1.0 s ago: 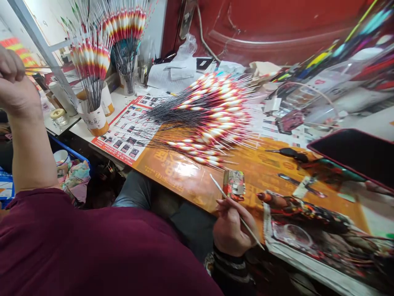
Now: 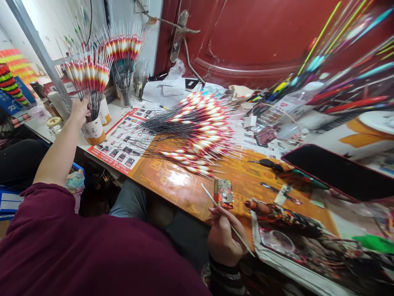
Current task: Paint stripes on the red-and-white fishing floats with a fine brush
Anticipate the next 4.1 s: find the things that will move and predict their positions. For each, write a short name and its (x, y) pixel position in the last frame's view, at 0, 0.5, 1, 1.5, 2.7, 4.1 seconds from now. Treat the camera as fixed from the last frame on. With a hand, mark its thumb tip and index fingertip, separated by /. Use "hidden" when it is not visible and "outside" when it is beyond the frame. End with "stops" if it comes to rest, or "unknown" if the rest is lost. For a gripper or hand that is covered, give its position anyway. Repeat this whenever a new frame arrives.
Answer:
fine paintbrush: (227, 219) (226, 219) (226, 218) (228, 214) (202, 184) (186, 153)
small bunch of red-and-white floats: (88, 81) (91, 78) (96, 78) (101, 79) stops
large bunch of red-and-white floats: (194, 121) (194, 121) (194, 121) (194, 121) (198, 113) (198, 111)
left hand: (94, 84)/(87, 100) (93, 108)/(87, 110) unknown
right hand: (221, 214)/(214, 207) (220, 214)/(214, 207) (219, 212)/(213, 206) (222, 211)/(217, 202) (188, 198)/(189, 186) (178, 167)/(176, 151)

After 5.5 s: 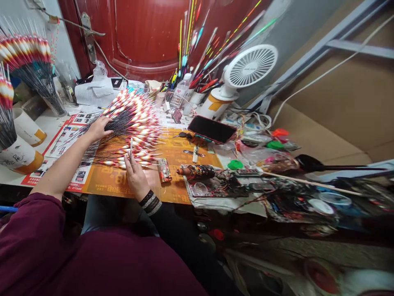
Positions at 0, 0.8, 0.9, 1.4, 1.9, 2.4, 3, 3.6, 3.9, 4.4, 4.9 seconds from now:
fine paintbrush: (131, 153) (130, 151) (129, 151) (132, 156) (138, 150) (139, 150) (138, 152) (137, 152) (144, 148) (145, 153) (210, 179)
large bunch of red-and-white floats: (126, 118) (126, 115) (128, 116) (129, 117) (129, 118) (129, 130) (126, 131) (120, 133) stops
red-and-white fishing float: hidden hidden hidden hidden hidden hidden hidden (100, 205) (100, 205) (113, 200) (133, 167)
left hand: (113, 130)/(113, 122) (92, 109)/(93, 110) (82, 124)/(84, 126) unknown
right hand: (130, 171)/(124, 157) (130, 170)/(123, 155) (129, 170)/(122, 155) (130, 171)/(126, 156) (131, 169)/(131, 154) (130, 169)/(132, 154) (131, 170)/(131, 155) (132, 168)/(129, 152) (134, 170)/(132, 154) (134, 169)/(136, 153) (188, 187)/(202, 172)

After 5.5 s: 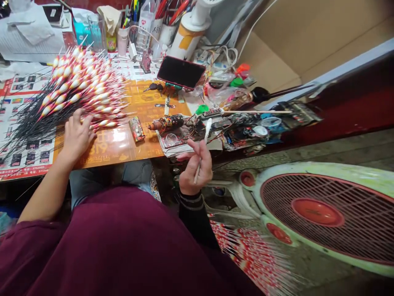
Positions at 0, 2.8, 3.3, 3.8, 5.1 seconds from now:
fine paintbrush: (202, 152) (300, 132) (296, 134) (296, 150) (142, 152)
red-and-white fishing float: hidden hidden hidden (121, 131) (129, 130)
right hand: (193, 158)/(201, 140) (315, 123)/(292, 128) (318, 124)/(293, 128) (301, 144)/(289, 140) (139, 158)/(133, 149)

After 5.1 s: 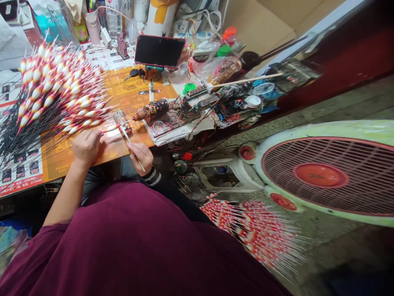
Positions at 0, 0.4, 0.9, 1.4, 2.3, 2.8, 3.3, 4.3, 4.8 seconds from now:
fine paintbrush: (131, 147) (131, 147) (131, 147) (132, 148) (137, 153) (138, 153) (140, 154) (138, 153) (134, 149)
red-and-white fishing float: hidden hidden hidden hidden hidden (99, 87) (78, 130) (93, 130) (105, 127)
left hand: (101, 133)/(102, 135) (100, 134)/(102, 135) (102, 134)/(102, 135) (103, 133)/(103, 134) (68, 109)/(66, 107) (88, 98)/(87, 98) (72, 142)/(74, 141) (89, 138)/(87, 139) (97, 136)/(95, 139)
right hand: (129, 154)/(122, 146) (129, 153)/(122, 144) (129, 154)/(122, 144) (130, 153)/(126, 145) (135, 155)/(129, 149) (138, 154)/(130, 150) (138, 154)/(131, 151) (136, 154)/(129, 150) (133, 153)/(127, 146)

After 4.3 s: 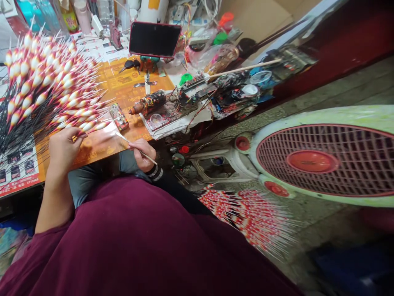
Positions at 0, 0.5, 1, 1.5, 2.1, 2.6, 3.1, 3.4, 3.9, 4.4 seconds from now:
fine paintbrush: (135, 148) (132, 144) (133, 144) (131, 144) (130, 143) (130, 143) (130, 144) (130, 144) (129, 143) (133, 145)
red-and-white fishing float: (88, 127) (100, 123) (96, 123) (100, 121) (100, 121) (100, 121) (100, 122) (100, 122) (102, 120) (98, 119)
left hand: (84, 134)/(83, 136) (93, 132)/(91, 136) (89, 132)/(86, 137) (94, 130)/(92, 135) (93, 131)/(93, 136) (94, 131)/(93, 136) (94, 132)/(92, 136) (94, 131)/(92, 136) (96, 130)/(95, 133) (89, 129)/(88, 134)

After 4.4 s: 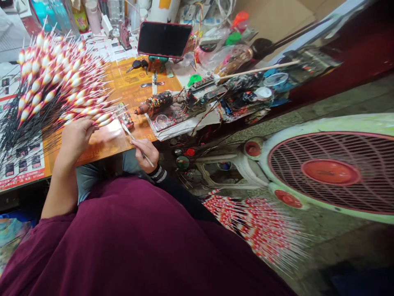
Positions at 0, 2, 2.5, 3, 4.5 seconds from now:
fine paintbrush: (137, 145) (296, 90) (312, 89) (321, 113) (133, 143)
red-and-white fishing float: (103, 118) hidden hidden (93, 129) (105, 122)
right hand: (137, 149)/(129, 142) (305, 80)/(283, 86) (333, 71)/(295, 83) (337, 97)/(305, 103) (133, 149)/(127, 140)

